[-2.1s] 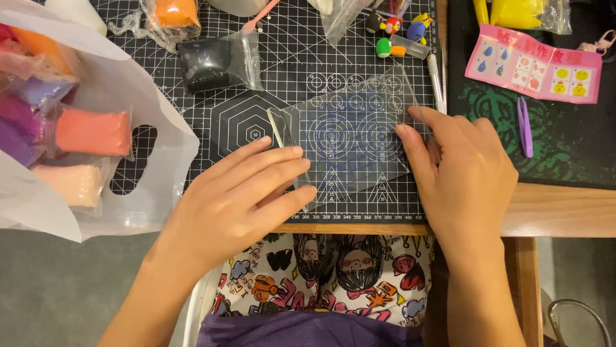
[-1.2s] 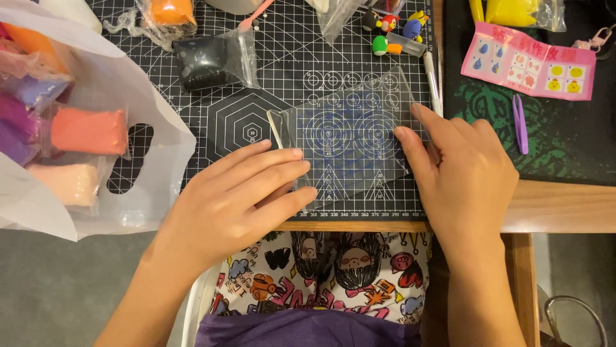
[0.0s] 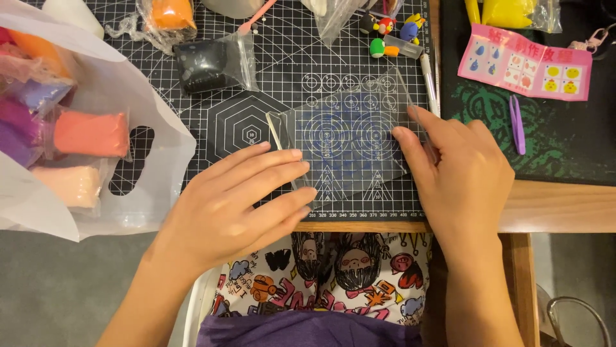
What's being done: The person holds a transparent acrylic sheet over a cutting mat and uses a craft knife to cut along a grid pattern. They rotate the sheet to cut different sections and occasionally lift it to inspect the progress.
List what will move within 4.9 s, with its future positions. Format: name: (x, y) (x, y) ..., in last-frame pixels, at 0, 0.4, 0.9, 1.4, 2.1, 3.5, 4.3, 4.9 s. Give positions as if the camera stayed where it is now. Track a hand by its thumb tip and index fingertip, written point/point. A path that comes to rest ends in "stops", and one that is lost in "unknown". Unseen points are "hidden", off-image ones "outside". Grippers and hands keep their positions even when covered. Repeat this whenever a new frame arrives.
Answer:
transparent gridded acrylic sheet: (346, 140) (340, 144) (338, 143) (340, 131) (299, 132) (295, 137) (289, 133) (286, 129)
left hand: (306, 204)/(306, 196) (308, 215)/(300, 203) (309, 215)/(299, 202) (255, 174)/(260, 162) (207, 107)/(226, 123) (205, 107)/(228, 120) (200, 98)/(226, 112) (195, 101)/(222, 112)
right hand: (402, 129)/(413, 112) (396, 133)/(408, 115) (395, 132)/(406, 111) (470, 151)/(467, 115) (338, 164)/(321, 130) (332, 170)/(315, 130) (341, 165)/(334, 111) (354, 126)/(334, 103)

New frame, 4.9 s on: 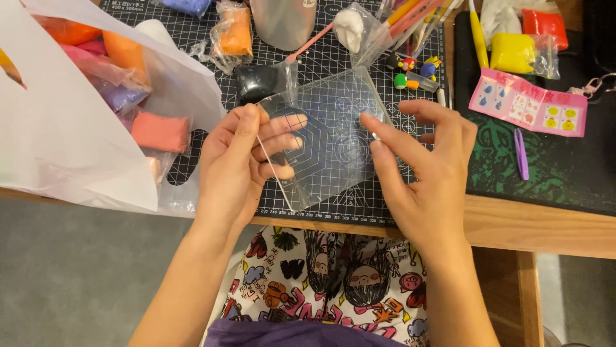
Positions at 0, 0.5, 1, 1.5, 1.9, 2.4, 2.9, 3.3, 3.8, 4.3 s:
transparent gridded acrylic sheet: (323, 138) (370, 136) (344, 144) (352, 141) (354, 143) (351, 141) (352, 140) stops
left hand: (253, 110)/(271, 121) (306, 187)/(320, 195) (326, 198)/(320, 203) (314, 187)/(312, 191) (310, 183)/(312, 193) (310, 181)/(311, 189) (309, 180)/(311, 188) (309, 181)/(310, 189) (307, 180)/(309, 188) (310, 176)/(311, 184)
right hand: (380, 139)/(365, 119) (489, 115)/(442, 95) (408, 149)/(400, 141) (407, 154)/(410, 133) (408, 156)/(410, 135) (406, 154)/(407, 136) (407, 153)/(408, 134) (407, 155)/(410, 134) (407, 154)/(409, 136) (409, 151)/(413, 132)

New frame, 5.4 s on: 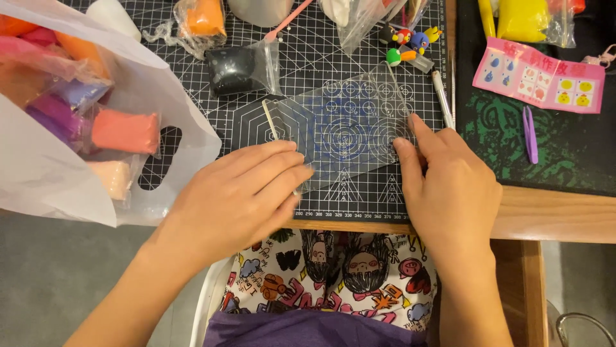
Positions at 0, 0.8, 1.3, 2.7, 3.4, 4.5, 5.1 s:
transparent gridded acrylic sheet: (340, 129) (333, 117) (264, 83) (266, 105) stops
silver craft knife: (443, 101) (443, 101) (443, 101) (443, 101) (461, 171) (391, 173) (390, 176)
left hand: (300, 192)/(307, 171) (314, 205)/(314, 165) (218, 152)/(215, 145) (348, 162)/(339, 127) (334, 154)/(338, 93) (333, 157)/(340, 101) (332, 157)/(337, 108)
right hand: (403, 142)/(416, 117) (415, 134)/(410, 111) (398, 147)/(385, 130) (449, 146)/(476, 111) (479, 178)/(448, 163) (386, 184)/(394, 185) (384, 186)/(396, 190)

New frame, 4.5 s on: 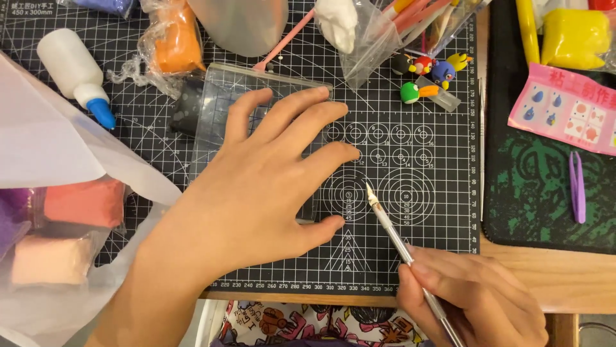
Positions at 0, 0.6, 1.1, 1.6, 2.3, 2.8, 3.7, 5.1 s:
silver craft knife: (412, 265) (411, 266) (411, 266) (443, 268) (433, 264) (432, 265) (431, 266) (450, 280)
left hand: (339, 222)/(347, 157) (338, 222)/(344, 164) (347, 205)/(352, 176) (340, 201)/(348, 163) (341, 204)/(347, 165) (342, 203)/(348, 164) (340, 204)/(346, 172) (358, 169)/(341, 181)
right hand: (403, 262)/(415, 268) (401, 261)/(416, 272) (400, 261)/(412, 270) (424, 274)/(439, 267) (415, 265)/(433, 261) (416, 272)/(430, 261) (412, 270)/(427, 262) (427, 272)/(442, 272)

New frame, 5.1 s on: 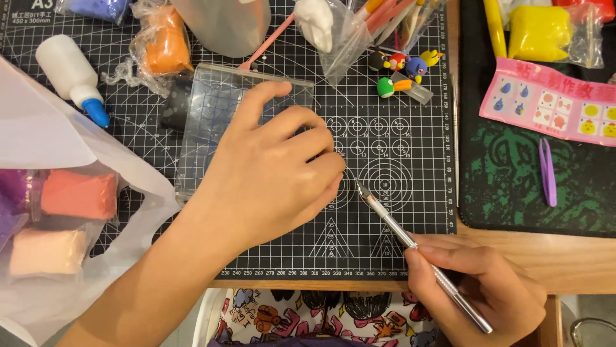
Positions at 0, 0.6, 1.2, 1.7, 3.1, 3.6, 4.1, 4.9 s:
transparent gridded acrylic sheet: (244, 140) (244, 140) (244, 140) (247, 149) outside outside outside outside
silver craft knife: (422, 256) (423, 255) (432, 255) (428, 251) outside outside outside outside
left hand: (338, 159)/(323, 171) (340, 157)/(330, 165) (260, 168)/(251, 157) (231, 184)/(232, 170) outside/(301, 346) outside/(303, 331) outside/(303, 340) outside
right hand: (406, 256)/(419, 254) (406, 253)/(422, 254) (417, 240)/(432, 250) (419, 241)/(432, 244) outside outside outside outside

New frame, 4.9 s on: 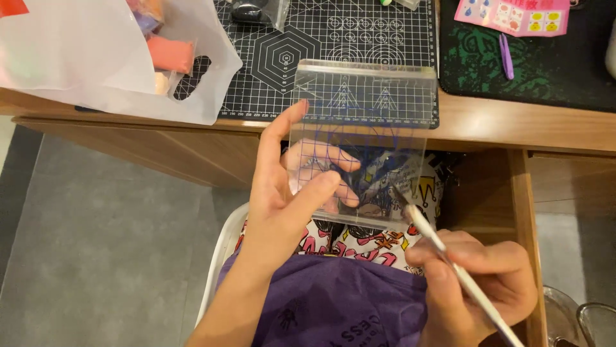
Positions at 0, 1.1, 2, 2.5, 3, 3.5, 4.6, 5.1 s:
transparent gridded acrylic sheet: (361, 143) (380, 19) outside outside outside outside outside outside
silver craft knife: (460, 273) (440, 165) outside outside outside outside outside outside
small black clay piece: hidden (375, 58) hidden hidden hidden hidden hidden outside
left hand: (334, 171)/(304, 104) (353, 53)/outside outside outside outside outside outside outside
right hand: (435, 257)/(453, 258) (410, 128)/(433, 134) outside outside outside outside outside outside

